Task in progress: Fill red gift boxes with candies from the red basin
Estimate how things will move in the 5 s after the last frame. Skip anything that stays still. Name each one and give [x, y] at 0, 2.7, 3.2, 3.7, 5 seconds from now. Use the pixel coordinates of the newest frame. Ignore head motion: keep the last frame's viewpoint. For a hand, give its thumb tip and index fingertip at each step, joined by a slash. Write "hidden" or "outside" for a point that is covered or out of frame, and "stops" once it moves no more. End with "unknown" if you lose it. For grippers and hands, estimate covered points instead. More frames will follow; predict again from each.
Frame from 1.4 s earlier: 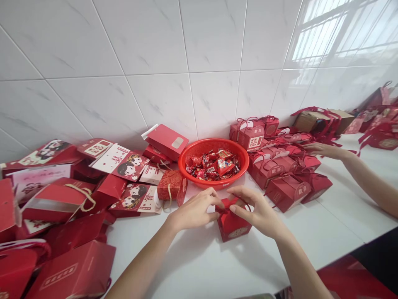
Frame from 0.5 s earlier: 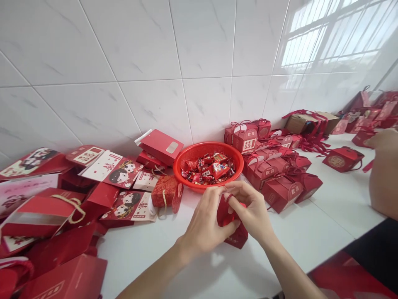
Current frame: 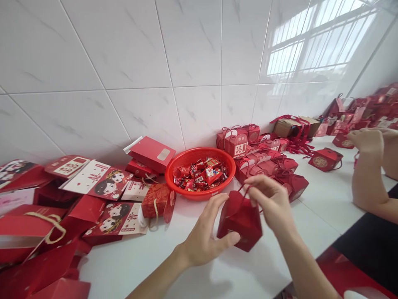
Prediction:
red gift box with tan rope handles: [141, 169] [141, 169] [140, 172] [123, 150] [203, 226]
flat red rectangular box: [151, 154] [151, 154] [151, 154] [162, 145] [171, 141]
red and white cartoon-print box: [98, 179] [98, 179] [98, 179] [92, 183] [137, 183]
left hand: [236, 231]/[229, 197] [112, 175]/[113, 172] [153, 179]/[134, 158] [127, 151]/[90, 138] [198, 209]/[203, 203]
right hand: [248, 189]/[246, 185] [196, 212]/[191, 209] [186, 230]/[185, 223] [193, 211]/[193, 207] [210, 196]/[210, 198]

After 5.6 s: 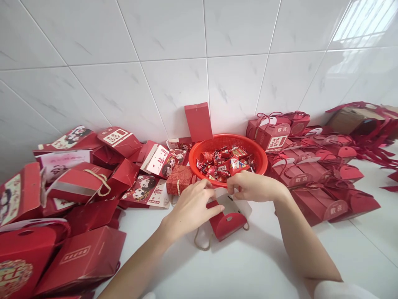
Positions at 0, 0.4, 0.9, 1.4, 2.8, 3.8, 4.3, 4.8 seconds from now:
handful of red wrapped candies: hidden hidden hidden hidden hidden [227, 158] [228, 159] [236, 160]
left hand: [221, 206]/[217, 205] [224, 206]/[219, 199] [215, 215]/[219, 195] [203, 236]/[212, 192] [218, 168]/[221, 165] [228, 152]/[225, 157] [228, 153]/[229, 156] [222, 184]/[229, 173]
right hand: [236, 197]/[232, 199] [239, 203]/[233, 201] [238, 206]/[230, 198] [242, 209]/[236, 208] [241, 152]/[240, 154] [231, 152]/[231, 155] [227, 162]/[225, 159] [236, 156]/[236, 152]

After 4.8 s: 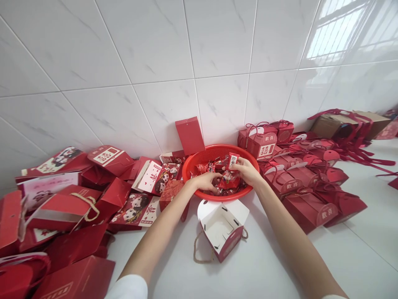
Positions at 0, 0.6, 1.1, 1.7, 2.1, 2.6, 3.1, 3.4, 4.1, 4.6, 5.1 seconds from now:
red gift box with tan rope handles: [223, 230] [223, 230] [223, 230] [223, 230] [223, 230] [223, 230] [223, 230] [223, 230] [223, 230] [223, 230] [215, 242]
handful of red wrapped candies: [229, 170] [227, 170] [223, 169] [224, 170] [224, 168] [239, 168] [233, 168] [231, 164] [219, 226] [215, 238] [215, 238]
left hand: [218, 196]/[224, 184] [218, 166]/[213, 164] [218, 168]/[216, 164] [225, 176]/[227, 166] [225, 174]/[225, 166] [242, 175]/[240, 163] [238, 165]/[234, 157] [231, 159]/[226, 152] [213, 212]/[213, 209] [205, 219]/[205, 214] [202, 252]/[204, 224]
right hand: [228, 167]/[228, 163] [225, 167]/[223, 167] [226, 167]/[226, 164] [222, 172]/[224, 168] [223, 166]/[225, 166] [237, 152]/[240, 156] [234, 153]/[233, 155] [235, 154]/[236, 155] [214, 198]/[218, 205] [222, 202]/[223, 204] [234, 230]/[231, 218]

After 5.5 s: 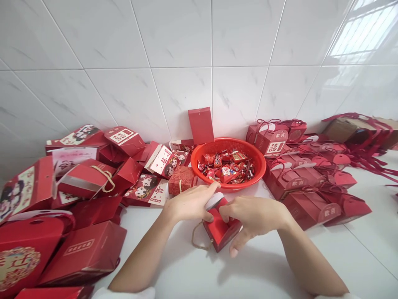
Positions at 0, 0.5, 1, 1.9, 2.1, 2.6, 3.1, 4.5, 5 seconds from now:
red gift box with tan rope handles: [221, 226] [222, 227] [222, 226] [225, 218] [228, 213] [231, 211] [234, 209] hidden [357, 178]
left hand: [210, 220]/[215, 199] [223, 212]/[215, 218] [217, 225]/[219, 206] [210, 209]/[220, 193] [217, 191]/[217, 176] [235, 206]/[238, 173] [241, 224]/[246, 185] [222, 175]/[223, 175] [221, 176]/[224, 177]
right hand: [229, 250]/[232, 228] [229, 226]/[237, 215] [226, 232]/[219, 205] [234, 199]/[230, 192] [235, 193]/[232, 187] [229, 189]/[223, 175] [235, 189]/[225, 172] unknown

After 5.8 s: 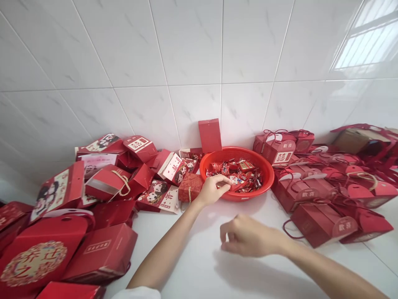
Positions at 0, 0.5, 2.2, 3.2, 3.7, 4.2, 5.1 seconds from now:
red gift box with red cord handles and cream label: [140, 149] [140, 149] [207, 173] [219, 231] [210, 236] [210, 238] [228, 231]
left hand: [229, 186]/[233, 186] [192, 158]/[193, 156] [185, 161]/[190, 150] [217, 209]/[222, 196] [211, 217]/[214, 210] [207, 220]/[213, 202] [212, 240]/[215, 195]
right hand: [228, 245]/[225, 247] [224, 293]/outside [240, 218]/[235, 219] [252, 219]/[245, 208] [212, 244]/[205, 241] [208, 241]/[209, 237] [249, 229]/[245, 215]

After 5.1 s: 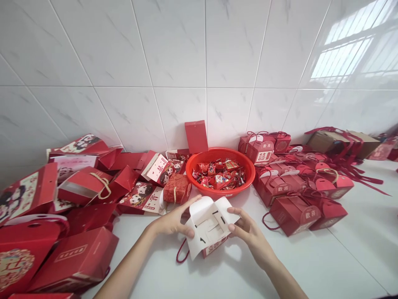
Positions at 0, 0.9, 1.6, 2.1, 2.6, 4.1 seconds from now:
red gift box with red cord handles and cream label: [210, 228] [215, 220] stops
handful of red wrapped candies: hidden hidden [220, 167] [222, 165] [223, 161] [228, 163]
left hand: [193, 237]/[200, 194] [199, 194]/[201, 185] [208, 180]/[212, 176] [214, 175]/[222, 165] [217, 164]/[224, 158] [233, 169]/[233, 169]
right hand: [228, 224]/[227, 212] [237, 177]/[237, 178] [227, 166]/[227, 168] [228, 165]/[229, 164] [228, 163]/[230, 162] [229, 158]/[234, 166]

